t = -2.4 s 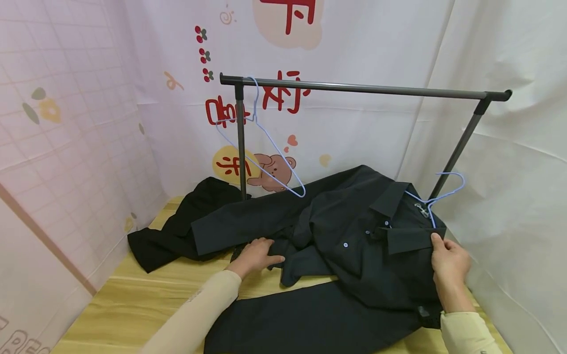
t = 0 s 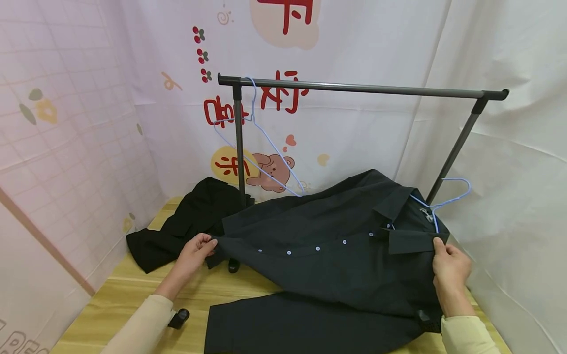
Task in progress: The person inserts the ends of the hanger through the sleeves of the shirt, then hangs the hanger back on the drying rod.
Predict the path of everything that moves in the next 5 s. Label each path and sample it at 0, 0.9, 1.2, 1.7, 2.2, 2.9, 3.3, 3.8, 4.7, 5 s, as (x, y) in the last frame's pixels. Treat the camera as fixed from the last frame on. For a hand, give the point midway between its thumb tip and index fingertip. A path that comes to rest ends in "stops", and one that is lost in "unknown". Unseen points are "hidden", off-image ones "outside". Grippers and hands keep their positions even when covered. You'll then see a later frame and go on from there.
light blue wire hanger: (431, 208) (435, 209) (432, 208) (434, 209) (442, 211) (440, 212) (440, 212) (444, 213) stops
left hand: (215, 246) (201, 278) (213, 240) (232, 230) (246, 210) unknown
right hand: (438, 244) (440, 245) (438, 244) (440, 245) (447, 249) (445, 249) (445, 250) stops

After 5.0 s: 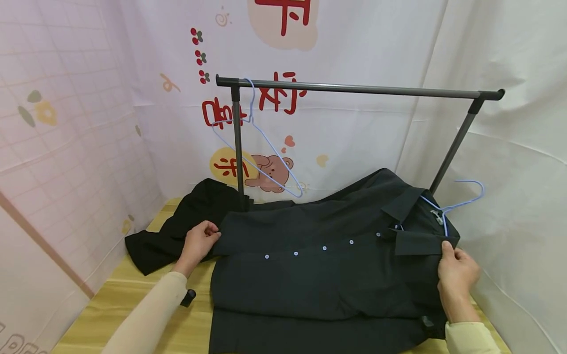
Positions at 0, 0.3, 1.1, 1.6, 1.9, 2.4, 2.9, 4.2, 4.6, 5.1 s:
black long-sleeved shirt: (341, 257) (341, 257) (341, 257) (342, 256) (342, 257) (342, 257) (343, 257) (418, 226) (415, 228) (407, 240)
light blue wire hanger: (443, 211) (442, 211) (443, 211) (442, 210) (441, 211) (439, 208) (438, 204) (520, 111) (478, 112) (454, 134)
left hand: (219, 234) (237, 258) (218, 253) (216, 245) (220, 231) (235, 193) (242, 185) stops
right hand: (447, 251) (446, 251) (448, 252) (446, 251) (446, 248) (444, 244) (448, 241) (541, 151) (511, 141) (481, 158)

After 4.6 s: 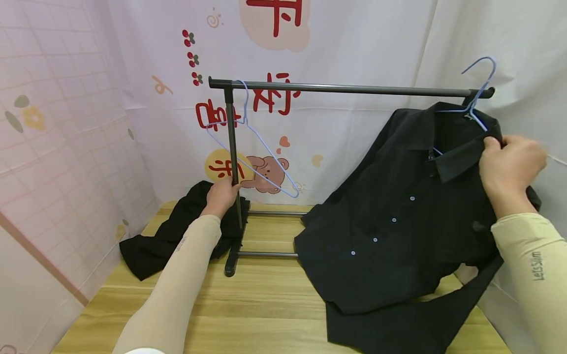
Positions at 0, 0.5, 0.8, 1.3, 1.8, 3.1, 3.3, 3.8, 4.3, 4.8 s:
black long-sleeved shirt: (409, 226) (403, 238) stops
light blue wire hanger: (469, 111) (446, 133) stops
black short-sleeved shirt: (180, 225) (180, 225) (180, 225) (180, 225) (180, 225) (190, 227) (190, 228) (190, 228) (200, 239) (223, 261)
left hand: (237, 188) (237, 188) (238, 188) (238, 188) (238, 188) (189, 230) (191, 237) (191, 244) (198, 249) (245, 255)
right hand: (501, 139) (472, 156) (472, 159) (470, 149) (401, 169) (257, 252) (254, 255) (252, 258) (241, 255) (251, 254)

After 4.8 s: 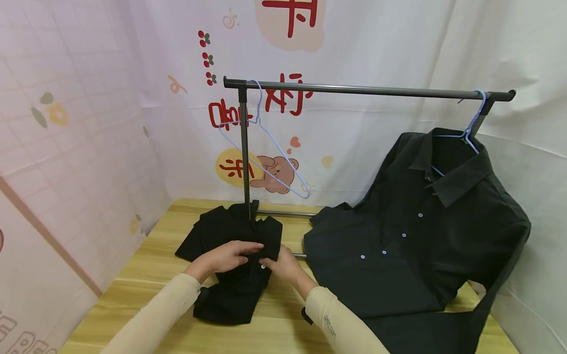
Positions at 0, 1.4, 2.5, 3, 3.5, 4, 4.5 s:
black short-sleeved shirt: (234, 260) (273, 258) (281, 252) (306, 248) (303, 268) (303, 269) (306, 254)
left hand: (255, 254) (264, 249) (278, 240) (280, 234) (261, 259) (280, 261) (277, 227)
right hand: (261, 253) (314, 246) (321, 248) (359, 209) unknown

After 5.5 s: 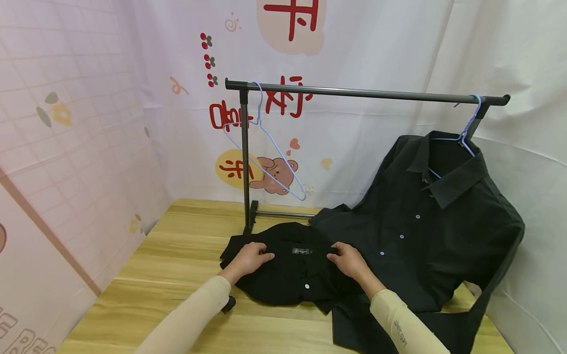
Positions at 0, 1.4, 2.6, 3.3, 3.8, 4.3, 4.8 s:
light blue wire hanger: (260, 147) (260, 147) (260, 147) (276, 136) (322, 149) (346, 204) (355, 223)
right hand: (331, 254) (333, 228) (279, 147) (298, 142) (351, 165) (385, 210) (397, 224)

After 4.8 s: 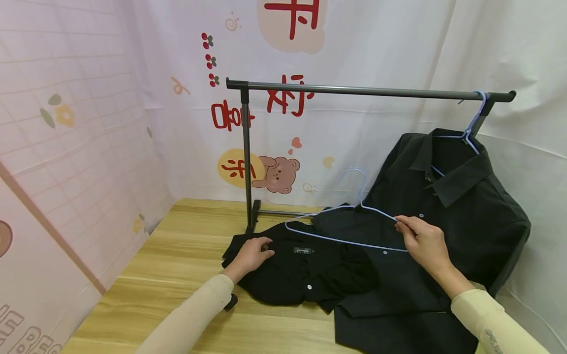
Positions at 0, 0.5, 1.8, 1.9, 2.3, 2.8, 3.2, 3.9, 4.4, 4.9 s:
black short-sleeved shirt: (300, 266) (301, 267) (300, 265) (300, 265) (296, 265) (297, 269) (297, 268) (302, 263) (303, 257) (305, 255)
light blue wire hanger: (357, 222) (345, 241) (313, 241) (311, 240) (301, 246) (308, 246) (309, 247) (325, 247) (340, 240) (349, 236)
left hand: (274, 249) (275, 248) (285, 232) (287, 230) (295, 227) (306, 234) (303, 237) (271, 246) (245, 237) (240, 242)
right hand: (400, 223) (386, 235) (345, 233) (342, 234) (329, 242) (302, 239) (304, 245) (323, 238) (340, 230) (349, 226)

